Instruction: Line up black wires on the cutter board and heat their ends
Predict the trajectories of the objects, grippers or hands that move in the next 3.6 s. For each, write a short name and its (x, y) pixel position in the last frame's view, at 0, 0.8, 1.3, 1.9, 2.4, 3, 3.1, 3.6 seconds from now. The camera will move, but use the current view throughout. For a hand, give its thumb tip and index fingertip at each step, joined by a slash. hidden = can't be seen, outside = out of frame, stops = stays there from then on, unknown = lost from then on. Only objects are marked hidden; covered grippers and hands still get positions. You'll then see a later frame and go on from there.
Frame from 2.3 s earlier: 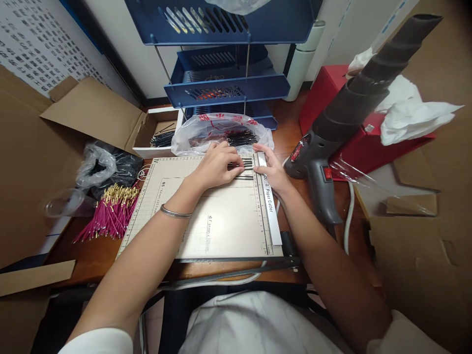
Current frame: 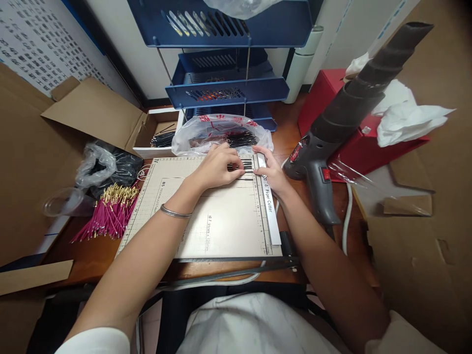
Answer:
left hand: (243, 171)/(240, 174) (243, 170)/(240, 173) (243, 170)/(240, 173) (237, 153)/(235, 156) (232, 145)/(227, 153) (228, 147)/(226, 154) (227, 146)/(226, 153) (220, 143)/(219, 152)
right hand: (254, 172)/(253, 148) (253, 171)/(252, 148) (253, 171)/(252, 149) (254, 165)/(252, 150) (271, 149)/(267, 137) (318, 200)/(327, 180) (316, 200)/(323, 173) (314, 197)/(323, 168)

